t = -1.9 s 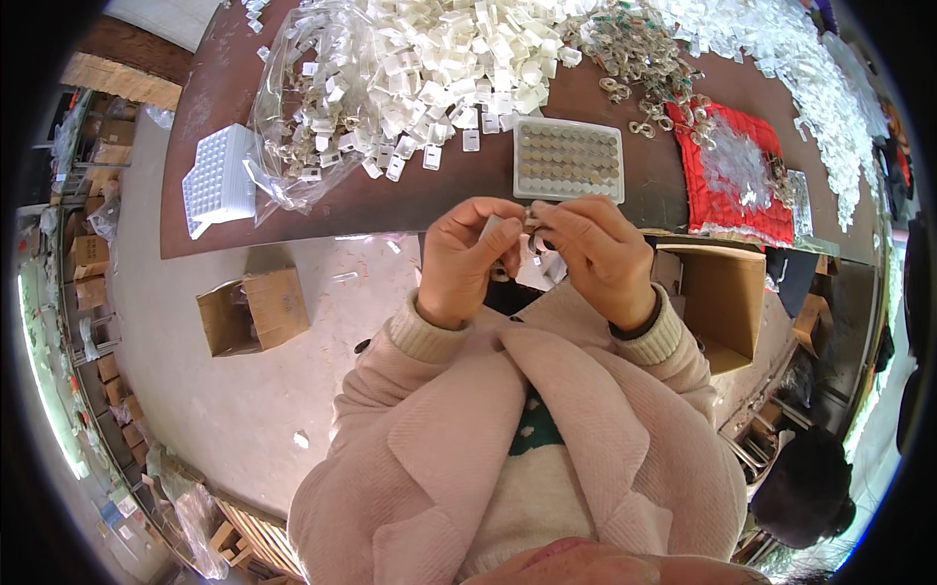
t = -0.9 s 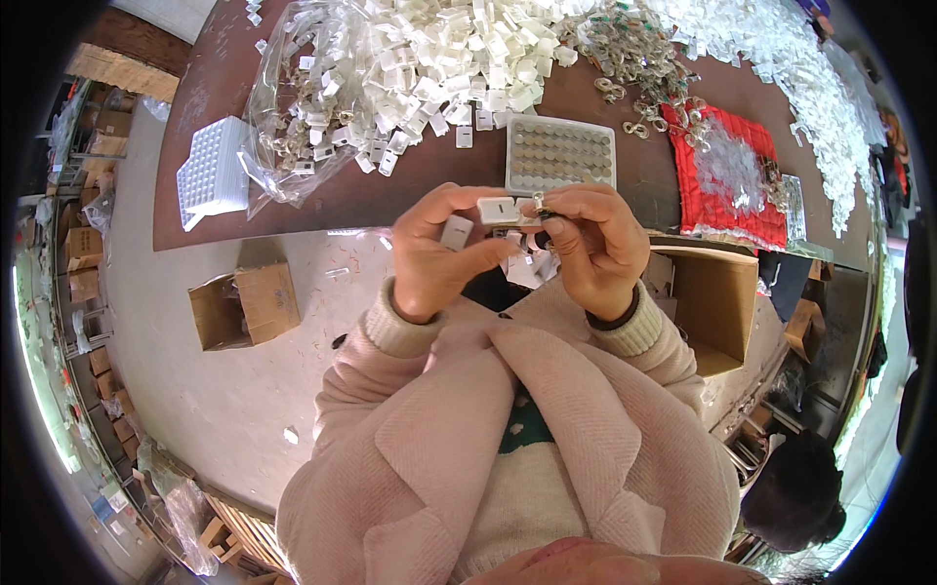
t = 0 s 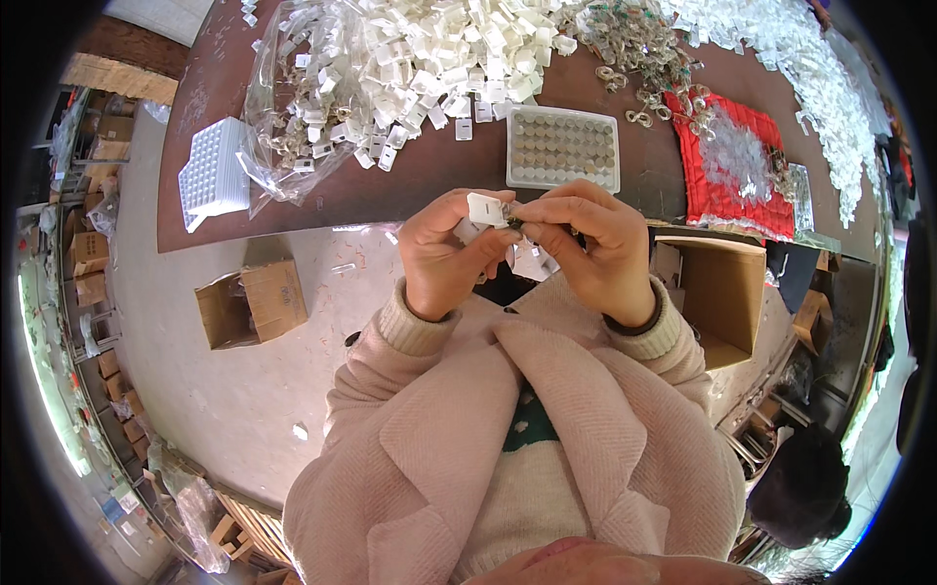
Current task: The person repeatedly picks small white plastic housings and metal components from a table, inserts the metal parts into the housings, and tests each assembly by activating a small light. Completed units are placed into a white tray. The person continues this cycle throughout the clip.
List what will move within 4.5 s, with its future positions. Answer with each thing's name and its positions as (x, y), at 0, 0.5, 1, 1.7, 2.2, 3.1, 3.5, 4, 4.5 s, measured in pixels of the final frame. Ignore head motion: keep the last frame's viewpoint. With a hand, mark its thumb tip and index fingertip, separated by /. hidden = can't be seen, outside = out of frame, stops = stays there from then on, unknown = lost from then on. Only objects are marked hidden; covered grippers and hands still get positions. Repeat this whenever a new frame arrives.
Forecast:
white hinged plastic housing: (490, 211) (489, 200) (493, 189) (495, 188) (503, 185) (526, 193) (525, 195) (514, 186) (517, 193)
coiled wire light with circuit board: (515, 218) (511, 217) (553, 221) (525, 243) (515, 243) (526, 258) (526, 255) (521, 248) (522, 256)
left hand: (509, 229)/(503, 194) (498, 227)/(477, 205) (493, 216)/(475, 200) (486, 208)/(481, 197) (490, 205)/(488, 192) (510, 210)/(515, 203) (513, 215)/(518, 208) (500, 199)/(503, 192) (504, 212)/(508, 200)
right hand: (532, 227)/(524, 208) (521, 242)/(513, 212) (532, 215)/(531, 192) (546, 223)/(539, 198) (591, 172)/(588, 158) (539, 214)/(540, 200) (540, 220)/(543, 197) (576, 176)/(571, 162) (541, 205)/(542, 192)

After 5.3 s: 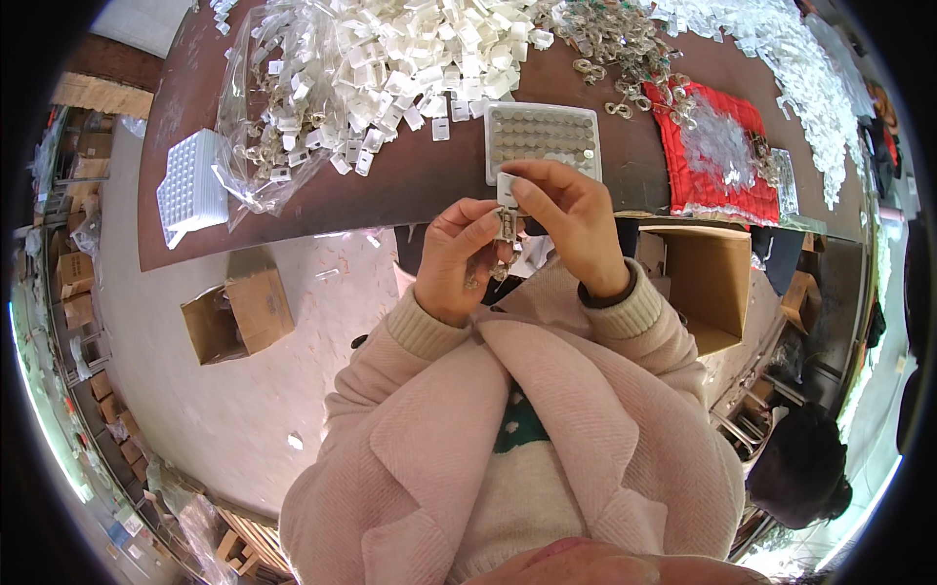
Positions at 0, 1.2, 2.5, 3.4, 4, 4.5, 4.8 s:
white hinged plastic housing: (507, 206) (508, 219) (519, 229) hidden hidden hidden hidden
coiled wire light with circuit board: hidden hidden hidden (644, 121) (509, 228) (522, 199) (522, 202)
left hand: (485, 215)/(493, 208) (484, 210)/(500, 205) (510, 227)/(509, 213) (499, 211)/(510, 208) (494, 224)/(503, 203) (440, 120)/(425, 106) (427, 147)/(420, 151)
right hand: (515, 193)/(509, 179) (672, 186)/(677, 171) (545, 228)/(545, 222) (646, 117)/(653, 101) (528, 224)/(518, 211) (540, 207)/(534, 198) (538, 209)/(533, 198)

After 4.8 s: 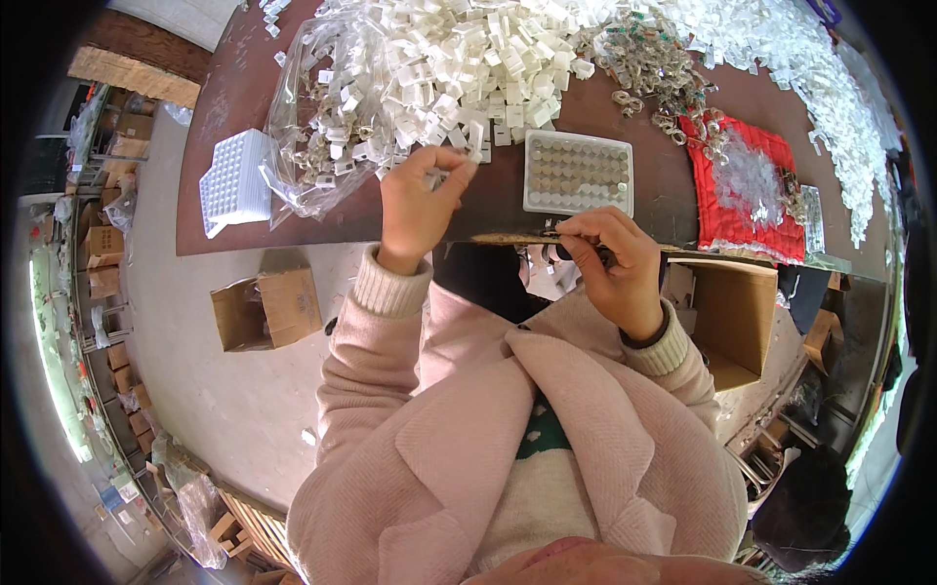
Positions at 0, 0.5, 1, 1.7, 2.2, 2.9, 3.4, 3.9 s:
white hinged plastic housing: (474, 142) (531, 225) (512, 217) (500, 223) (495, 213) (500, 213) (514, 215) (521, 214)
coiled wire light with circuit board: (555, 230) (546, 238) (532, 233) (515, 244) (552, 259) (550, 263) stops
left hand: (469, 168)/(462, 171) (523, 245)/(531, 213) (502, 236)/(498, 217) (504, 251)/(491, 229) (501, 243)/(484, 226) (494, 235)/(487, 224) (496, 232)/(500, 222) (502, 230)/(504, 216)
right hand: (570, 237)/(566, 227) (559, 237)/(554, 216) (548, 235)/(543, 224) (527, 258)/(520, 235) (523, 248)/(520, 220) (527, 253)/(520, 234) (575, 189)/(573, 174) (561, 206)/(562, 196)

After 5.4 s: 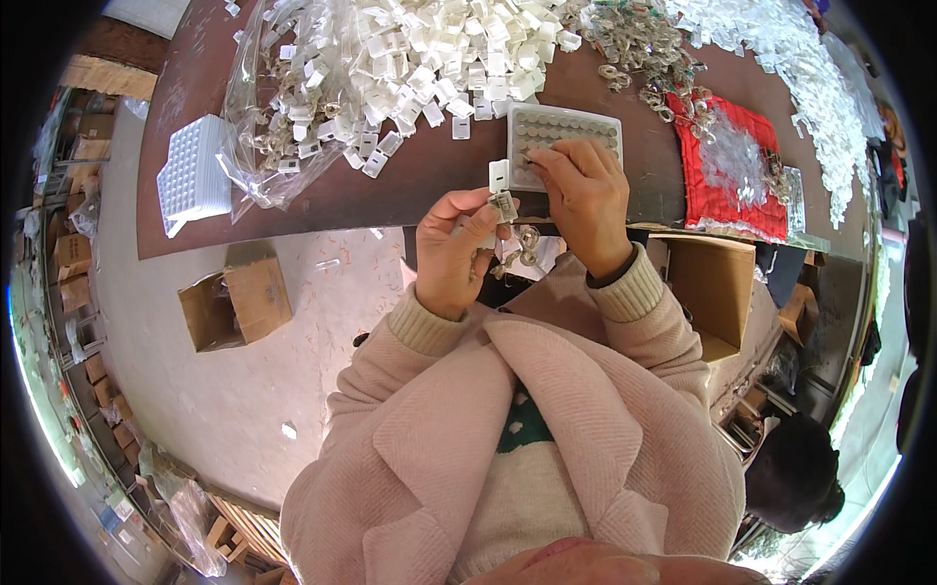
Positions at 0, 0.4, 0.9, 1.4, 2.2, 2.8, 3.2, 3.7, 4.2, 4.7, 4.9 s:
white hinged plastic housing: (501, 192) (505, 197) (508, 203) (503, 223) (514, 224) (514, 227) (550, 232) (537, 237) (391, 141) hidden hidden
coiled wire light with circuit board: (526, 244) (527, 254) (530, 270) (519, 280) (537, 268) (534, 270) (558, 272) (550, 270) (409, 172) hidden hidden
left hand: (482, 207)/(486, 192) (487, 215)/(487, 200) (486, 218)/(491, 203) (473, 213)/(491, 199) (493, 218)/(508, 205) (494, 222)/(511, 208) (529, 235)/(533, 217) (521, 237)/(524, 223) (405, 141)/(394, 122) (385, 169)/(376, 165) (392, 168)/(385, 162)
right hand: (546, 164)/(539, 150) (524, 208)/(519, 198) (535, 205)/(534, 175) (518, 243)/(514, 225) (701, 185)/(709, 170) (717, 194)/(719, 190) (583, 224)/(582, 213) (563, 232)/(560, 224) (558, 228)/(555, 201) (550, 226)/(542, 205) (545, 226)/(536, 206)

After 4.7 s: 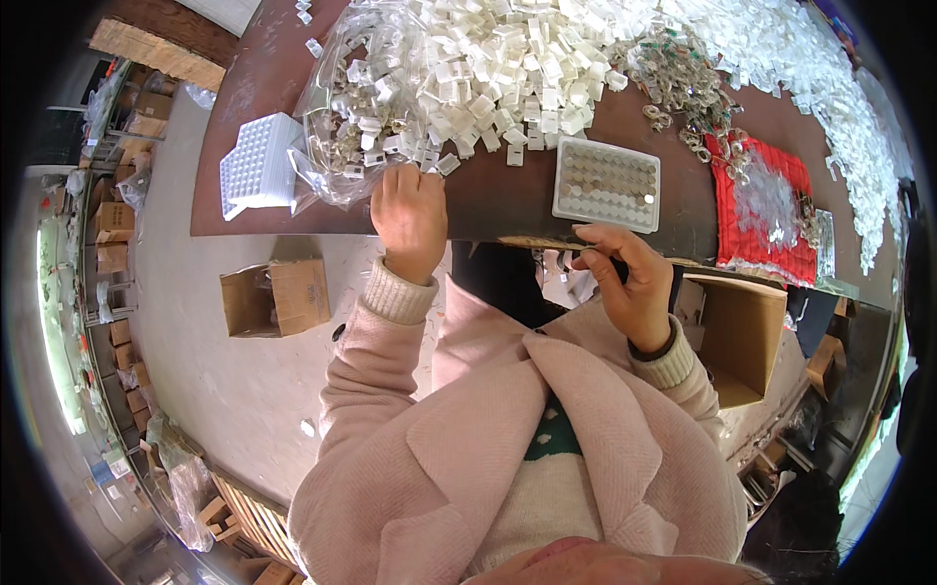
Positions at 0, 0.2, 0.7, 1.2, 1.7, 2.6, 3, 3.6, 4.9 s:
white hinged plastic housing: hidden (424, 167) (532, 237) (549, 218) (534, 216) (555, 248) (553, 254) (544, 235) (535, 223)
coiled wire light with circuit board: hidden hidden hidden hidden (681, 119) (585, 257) (581, 256) (575, 254) (581, 263)
left hand: (442, 186)/(434, 181) (449, 185)/(443, 180) (515, 240)/(518, 218) (552, 227)/(555, 200) (536, 229)/(544, 205) (556, 265)/(570, 236) (551, 273)/(568, 241) (543, 259)/(542, 225) (531, 250)/(517, 233)
right hand: (587, 252)/(582, 231) (584, 251)/(577, 232) (571, 261)/(564, 232) (626, 216)/(625, 196) (678, 120)/(675, 102) (588, 261)/(591, 234) (586, 267)/(586, 236) (589, 257)/(593, 242) (558, 265)/(563, 244)

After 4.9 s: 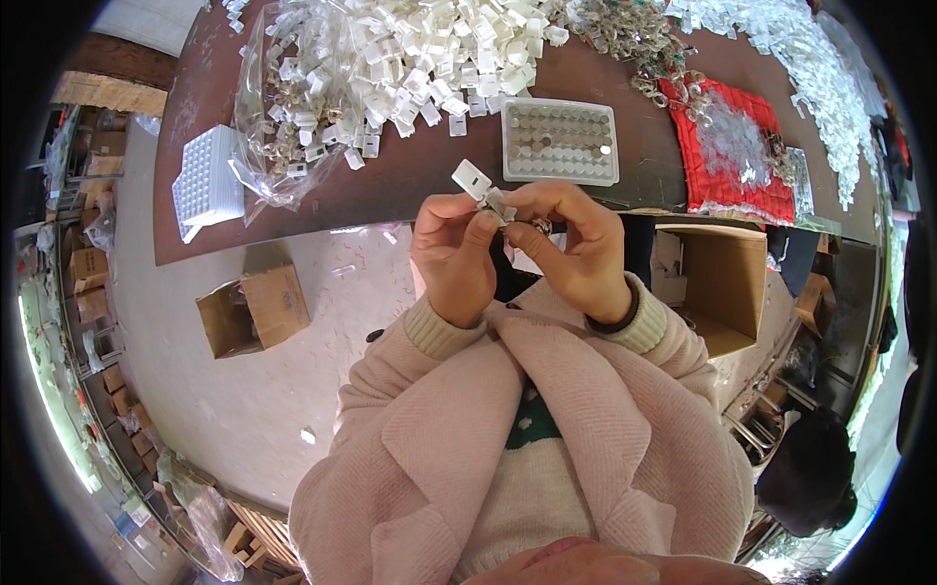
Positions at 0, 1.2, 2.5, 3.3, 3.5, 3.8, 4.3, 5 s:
white hinged plastic housing: (483, 190) (480, 177) (488, 175) (506, 196) (510, 203) (498, 210) (488, 203) (497, 202)
coiled wire light with circuit board: (539, 225) (514, 220) (510, 227) (504, 253) (498, 252) (493, 245) (490, 241) (503, 240)
left hand: (483, 219)/(466, 203) (469, 200)/(467, 185) (473, 194)/(475, 183) (482, 212)/(492, 202) (485, 211)/(496, 205) (471, 203)/(490, 191) (467, 203)/(490, 188) (469, 193)/(489, 195)
right hand: (514, 231)/(516, 208) (526, 178)/(515, 161) (535, 157)/(534, 146) (522, 186)/(511, 171) (520, 192)/(516, 179) (512, 227)/(506, 211) (516, 236)/(501, 207) (688, 155)/(688, 143)

